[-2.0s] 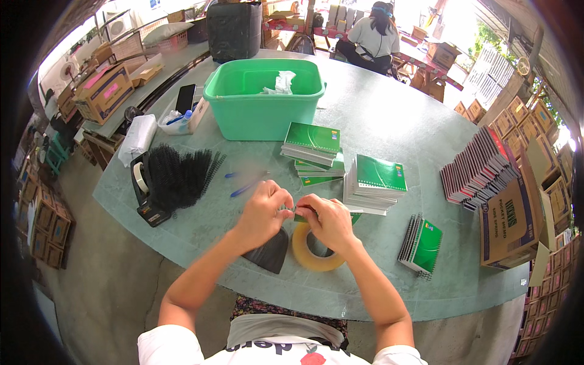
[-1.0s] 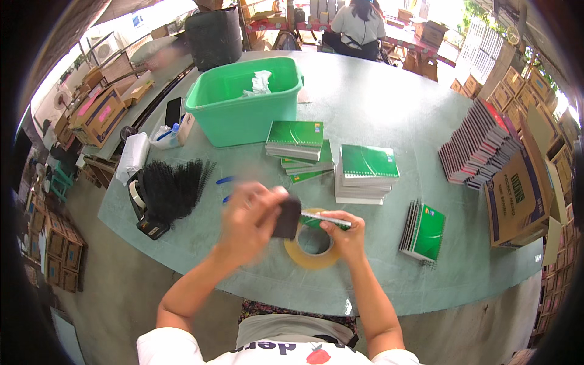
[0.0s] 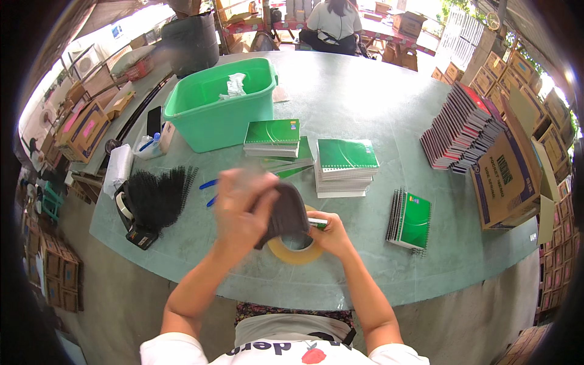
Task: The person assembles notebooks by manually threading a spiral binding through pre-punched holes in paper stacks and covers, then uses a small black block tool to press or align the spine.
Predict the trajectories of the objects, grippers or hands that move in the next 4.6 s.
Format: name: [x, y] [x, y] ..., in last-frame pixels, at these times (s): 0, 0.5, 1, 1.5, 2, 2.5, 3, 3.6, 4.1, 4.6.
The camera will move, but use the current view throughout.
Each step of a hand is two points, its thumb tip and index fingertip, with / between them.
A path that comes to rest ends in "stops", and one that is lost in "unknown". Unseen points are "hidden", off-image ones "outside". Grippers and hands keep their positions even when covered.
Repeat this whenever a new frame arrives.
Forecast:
black block tool: [287, 212] [284, 240] [296, 268] [246, 254] stops
green pocket notebook: [313, 223] [302, 219] [285, 216] [301, 225] [288, 218] [349, 216] [417, 216] [401, 227] stops
black spiral coil: [281, 209] [271, 207] [282, 211] [298, 220] [279, 209] [343, 207] [398, 212] stops
left hand: [270, 200]/[271, 187] [277, 215]/[282, 205] [301, 242]/[306, 234] [285, 226]/[284, 214] [324, 231]/[328, 220] [312, 223]/[317, 210] [302, 230]/[305, 222] [273, 248]/[274, 240] [261, 252]/[262, 244] [259, 254]/[259, 246]
right hand: [300, 232]/[295, 218] [299, 226]/[295, 212] [302, 224]/[294, 212] [312, 226]/[306, 211] [318, 230]/[310, 226] [368, 228]/[365, 209] [396, 241]/[401, 225] [328, 177]/[313, 166] [333, 174]/[322, 170] [333, 171]/[323, 167]

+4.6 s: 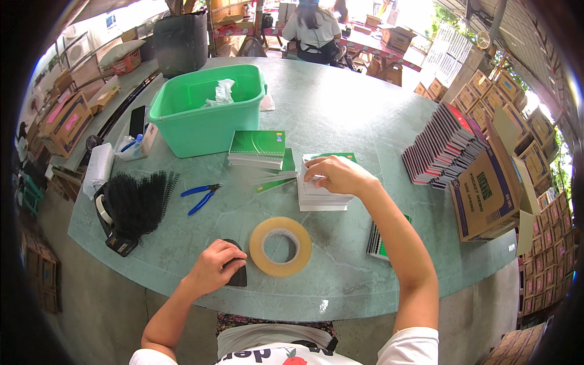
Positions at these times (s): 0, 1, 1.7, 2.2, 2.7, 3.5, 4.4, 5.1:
green pocket notebook: [329, 165] [329, 163] [326, 163] [325, 164] [319, 168] [295, 228] [276, 231] [276, 229]
black spiral coil: hidden hidden hidden hidden hidden hidden [247, 228] [260, 222]
left hand: [243, 265]/[243, 257] [307, 198]/[305, 193] [308, 175]/[309, 184] [310, 177]/[311, 183] [316, 179]/[306, 188] [174, 201]/[168, 198] [251, 228]/[249, 223] [256, 230]/[253, 222]
right hand: [319, 186]/[309, 181] [318, 182]/[309, 179] [319, 181]/[309, 172] [320, 181]/[309, 173] [325, 183]/[321, 170] [286, 223]/[281, 215] [268, 224]/[263, 217] [276, 223]/[275, 217]

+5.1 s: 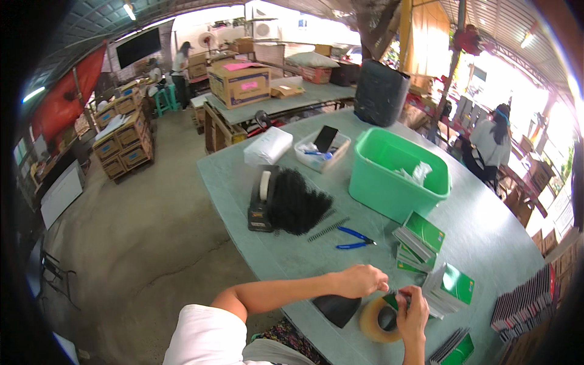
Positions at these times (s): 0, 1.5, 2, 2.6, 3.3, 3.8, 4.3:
black block tool: [338, 308] [390, 291] [401, 290] [395, 324] [337, 299] [338, 290] [338, 290]
green pocket notebook: [404, 302] [398, 307] [400, 313] [405, 315] [398, 304] [392, 307] [392, 304]
black spiral coil: [390, 289] [393, 294] [397, 299] [382, 277] [399, 295] [386, 292] [387, 290]
left hand: [384, 293]/[384, 286] [389, 287]/[402, 284] [401, 289]/[413, 281] [411, 302]/[424, 297] [353, 292]/[363, 285] [407, 324]/[412, 319] [409, 321]/[414, 316]
right hand: [400, 297]/[404, 292] [403, 309]/[405, 302] [402, 312]/[405, 305] [399, 318]/[402, 307] [408, 316]/[411, 305] [401, 320]/[398, 319] [404, 318]/[403, 317]

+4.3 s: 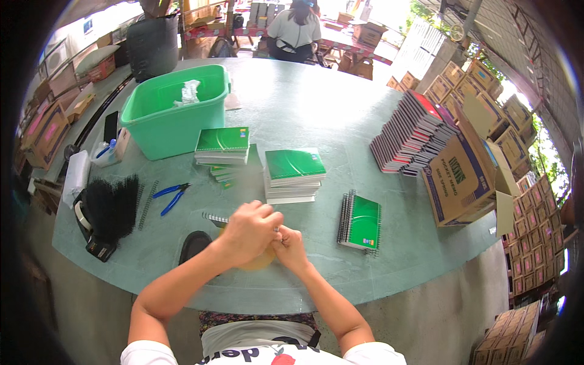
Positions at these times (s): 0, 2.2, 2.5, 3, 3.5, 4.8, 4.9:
green pocket notebook: [242, 228] [351, 233] stops
green pocket notebook: [295, 163] [288, 157] [287, 159] [287, 161] [282, 161] [243, 219] [245, 218]
black spiral coil: [224, 220] hidden hidden hidden hidden [348, 224] [348, 224]
left hand: [269, 232]/[269, 225] [244, 263]/[246, 255] [279, 179]/[277, 178] [275, 172]/[268, 171] [277, 175]/[262, 169] [227, 226]/[225, 210] [229, 229]/[226, 212]
right hand: [269, 230]/[269, 229] [288, 178]/[274, 172] [289, 175]/[274, 169] [288, 176]/[272, 163] [282, 174]/[275, 164] [237, 215]/[238, 209] [239, 216]/[238, 210]

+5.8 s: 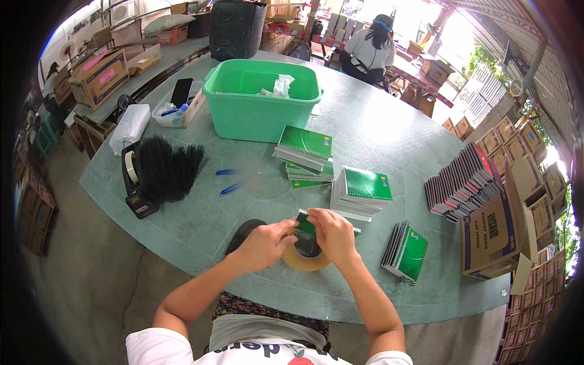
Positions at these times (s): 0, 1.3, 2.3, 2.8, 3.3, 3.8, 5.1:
black block tool: [244, 236] [244, 236] [244, 236] [244, 236] [244, 236] [267, 259] [338, 224]
green pocket notebook: [322, 226] [318, 229] [322, 228] [319, 229] [317, 225] [321, 222] [335, 238]
black spiral coil: hidden [282, 218] [278, 217] [284, 218] [285, 214] [271, 206] hidden
left hand: [293, 237]/[293, 223] [290, 223]/[285, 218] [289, 225]/[288, 210] [291, 220]/[282, 217] [290, 223]/[284, 212] [261, 249]/[270, 227] [316, 211]/[327, 196]
right hand: [312, 219]/[313, 214] [307, 227]/[301, 217] [302, 224]/[305, 217] [302, 225]/[301, 215] [302, 219]/[304, 212] [331, 224]/[331, 217] [327, 239]/[329, 229]

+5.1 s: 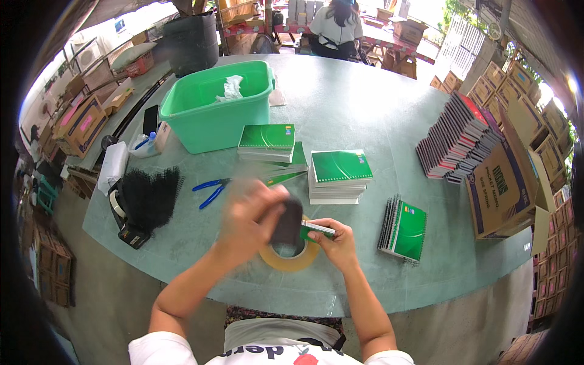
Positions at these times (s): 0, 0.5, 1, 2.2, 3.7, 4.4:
black block tool: [287, 224] [294, 215] [241, 245] [234, 248] stops
green pocket notebook: [315, 232] [316, 233] [289, 224] [305, 230] [307, 215] [408, 221]
black spiral coil: hidden hidden [284, 214] [288, 222] [314, 208] [392, 221]
left hand: [276, 210]/[279, 193] [292, 213]/[302, 201] [241, 231]/[239, 218] [304, 237]/[306, 222] [306, 230]/[305, 222] [349, 253]/[359, 234]
right hand: [306, 235]/[306, 224] [310, 236]/[303, 223] [303, 231]/[301, 218] [314, 236]/[315, 222] [337, 241]/[342, 231] [381, 247]/[398, 228]

